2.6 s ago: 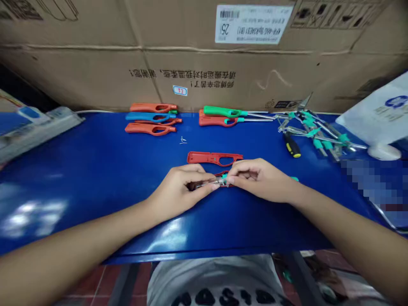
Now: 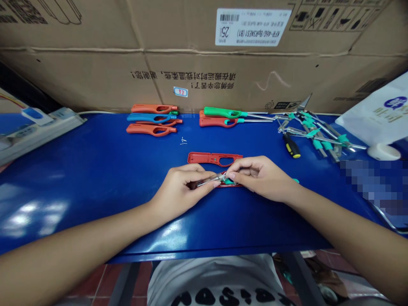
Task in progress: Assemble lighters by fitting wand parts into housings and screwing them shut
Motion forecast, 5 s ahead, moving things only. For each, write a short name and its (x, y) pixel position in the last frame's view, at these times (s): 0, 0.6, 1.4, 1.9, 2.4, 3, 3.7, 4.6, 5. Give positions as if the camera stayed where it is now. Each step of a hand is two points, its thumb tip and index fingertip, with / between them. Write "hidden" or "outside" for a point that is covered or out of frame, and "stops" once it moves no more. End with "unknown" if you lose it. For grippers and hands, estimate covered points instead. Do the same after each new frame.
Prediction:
right hand: (224, 179)/(225, 178) (221, 179)/(225, 181) (225, 176)/(225, 181) (229, 172)/(228, 174) (234, 172)/(230, 174) (227, 178)/(226, 176) stops

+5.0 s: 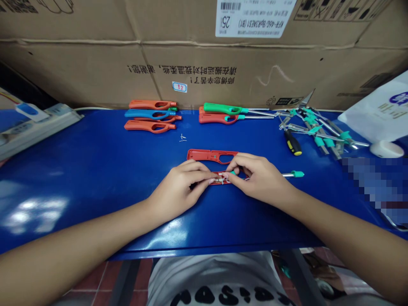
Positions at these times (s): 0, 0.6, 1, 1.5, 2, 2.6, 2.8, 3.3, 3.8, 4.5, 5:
red lighter housing cover half: (214, 156) (214, 156) (214, 156) (214, 156) (214, 156) (214, 156) (214, 156) (214, 156) (214, 156) (215, 156) (223, 150)
metal lighter wand with teal parts: (232, 174) (233, 175) (231, 178) (240, 180) (237, 177) (238, 179) (237, 179) (238, 179) (236, 178) (245, 178) (245, 178)
left hand: (213, 181)/(220, 179) (215, 182)/(223, 179) (213, 183)/(222, 178) (210, 184)/(216, 182) (209, 182)/(214, 179) (215, 197)/(229, 184) (217, 197)/(231, 183) (216, 197)/(231, 182) (209, 179)/(216, 175) (205, 174)/(210, 172) (199, 174)/(207, 168)
right hand: (229, 174)/(228, 174) (229, 176)/(229, 175) (228, 170)/(230, 173) (248, 178)/(248, 178) (242, 180)/(238, 182) (239, 182)/(234, 183) (239, 183)/(233, 183) (241, 182)/(232, 181) (239, 179)/(232, 178) (240, 163)/(233, 163) (244, 156)/(245, 156)

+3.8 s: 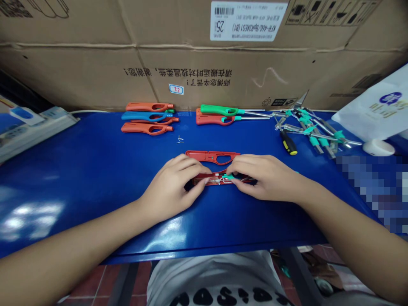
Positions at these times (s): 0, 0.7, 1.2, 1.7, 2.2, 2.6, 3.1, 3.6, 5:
red lighter housing cover half: (212, 157) (213, 157) (220, 152) (218, 166) (221, 172) stops
metal lighter wand with teal parts: (232, 178) (241, 179) (241, 179) (241, 179) hidden hidden hidden hidden hidden
left hand: (207, 180)/(213, 176) (202, 175)/(208, 173) (197, 175)/(205, 170) (202, 170)/(210, 154) (208, 181)/(213, 166) (206, 182)/(214, 169) (207, 182)/(212, 170) (209, 183)/(212, 172) (207, 181)/(209, 176)
right hand: (237, 180)/(229, 179) (237, 164)/(230, 164) (241, 157)/(242, 157) (236, 161)/(231, 156) (233, 182)/(228, 167) (233, 182)/(227, 170) (232, 183)/(228, 171) (230, 186)/(229, 172) (235, 182)/(234, 179)

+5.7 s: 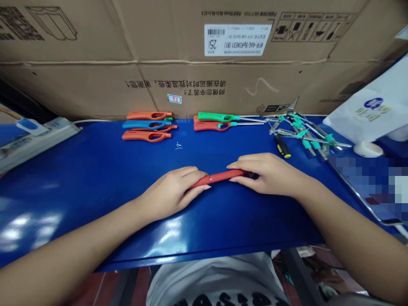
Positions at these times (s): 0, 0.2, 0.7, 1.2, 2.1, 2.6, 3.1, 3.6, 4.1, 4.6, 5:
red lighter housing cover half: (217, 176) (215, 175) (214, 183) (214, 180) (219, 186) (215, 178) (209, 178) (211, 178) (220, 172) (220, 176) (223, 178)
metal lighter wand with teal parts: hidden hidden (278, 167) (278, 167) (293, 174) (289, 169) (287, 166) (284, 162) (256, 167) (265, 168) (267, 173)
black and yellow screwdriver: (281, 145) (281, 145) (281, 145) (281, 145) (281, 145) (281, 145) (281, 145) (281, 145) (281, 145) (281, 141) (257, 125)
left hand: (208, 188)/(210, 182) (207, 185)/(209, 182) (211, 194)/(217, 183) (212, 179)/(200, 195) (212, 194)/(220, 186) (205, 185)/(211, 177) (207, 186)/(210, 178) (211, 186)/(208, 182) (207, 182)/(209, 169) (201, 184)/(209, 171) (203, 187)/(212, 174)
right hand: (233, 180)/(228, 174) (234, 178)/(230, 175) (226, 188)/(222, 182) (225, 183)/(219, 177) (227, 194)/(221, 187) (229, 183)/(232, 183) (232, 177)/(240, 181) (231, 175)/(236, 180) (242, 175)/(239, 171) (277, 147)/(282, 142) (261, 125)/(254, 122)

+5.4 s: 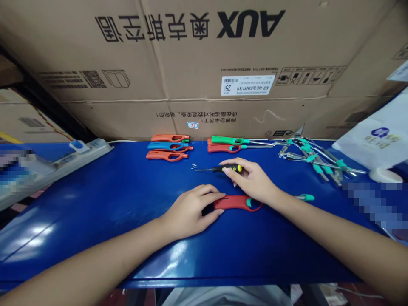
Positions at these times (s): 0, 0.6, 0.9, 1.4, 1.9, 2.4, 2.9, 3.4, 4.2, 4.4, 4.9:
red lighter housing base half: (236, 204) (239, 204) (241, 204) (241, 205) (241, 205) (241, 205) (241, 205) (241, 205) (240, 205) (240, 205) (242, 210)
red lighter housing cover half: (236, 202) (239, 202) (241, 203) (241, 203) (241, 203) (241, 203) (241, 203) (241, 203) (240, 203) (240, 204) (242, 208)
metal lighter wand with teal parts: (300, 197) (310, 197) (311, 198) (308, 197) (308, 197) (308, 197) (308, 197) (308, 197) (312, 198) stops
black and yellow screwdriver: (222, 169) (245, 163) (256, 164) (254, 169) (253, 170) (254, 170) (252, 171) (258, 173) (261, 178) (261, 178) (257, 182)
small silver screw: hidden (216, 185) (225, 185) (223, 194) (220, 199) (222, 199) (220, 201) (222, 202) (225, 205) (225, 209) (225, 209)
left hand: (222, 210)/(229, 197) (223, 213)/(229, 197) (225, 210)/(229, 198) (223, 202)/(222, 192) (223, 200)/(224, 202) (223, 201)/(225, 203) (224, 203)/(226, 205) (224, 205)/(226, 206) (227, 210)/(229, 210) (231, 214)/(232, 202) (226, 218)/(233, 200)
right hand: (223, 170)/(220, 165) (250, 150)/(245, 156) (267, 146)/(259, 155) (258, 156)/(254, 161) (256, 161)/(252, 162) (256, 160)/(253, 162) (254, 162)/(251, 163) (258, 168)/(255, 165) (253, 189)/(265, 155) (251, 194)/(269, 157) (247, 194)/(263, 162)

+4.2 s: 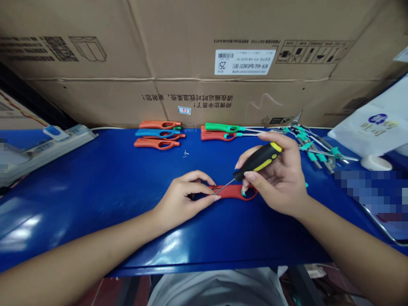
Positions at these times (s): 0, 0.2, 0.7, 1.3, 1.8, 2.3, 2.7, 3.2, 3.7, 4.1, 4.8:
red lighter housing base half: (232, 193) (232, 194) (234, 198) (235, 198) (235, 199) (235, 198) (235, 198) (236, 198) (243, 198) (247, 195) (246, 195)
red lighter housing cover half: (232, 191) (232, 192) (234, 196) (235, 196) (235, 197) (235, 196) (235, 196) (235, 196) (243, 196) (247, 193) (246, 194)
metal lighter wand with teal parts: (306, 184) (306, 184) (306, 184) (305, 185) (306, 185) (304, 184) (301, 184) (308, 185) (313, 183) (317, 181) (320, 180)
black and yellow screwdriver: (254, 163) (254, 163) (250, 168) (248, 171) (248, 174) (245, 175) (242, 172) (244, 172) (241, 169) (255, 168) (263, 172)
left hand: (219, 198)/(221, 198) (222, 203)/(223, 190) (217, 206)/(225, 189) (221, 209)/(225, 192) (221, 209)/(226, 192) (221, 209)/(225, 193) (221, 208)/(226, 192) (223, 208)/(227, 193) (232, 210)/(236, 194) (235, 206)/(239, 192) (235, 205)/(244, 197)
right hand: (245, 177)/(260, 139) (243, 181)/(264, 140) (239, 181)/(257, 146) (238, 185)/(255, 151) (236, 190)/(253, 154) (234, 191)/(252, 155) (231, 186)/(245, 148) (237, 184)/(247, 149) (231, 174)/(223, 153) (243, 173)/(245, 147) (244, 184)/(243, 159)

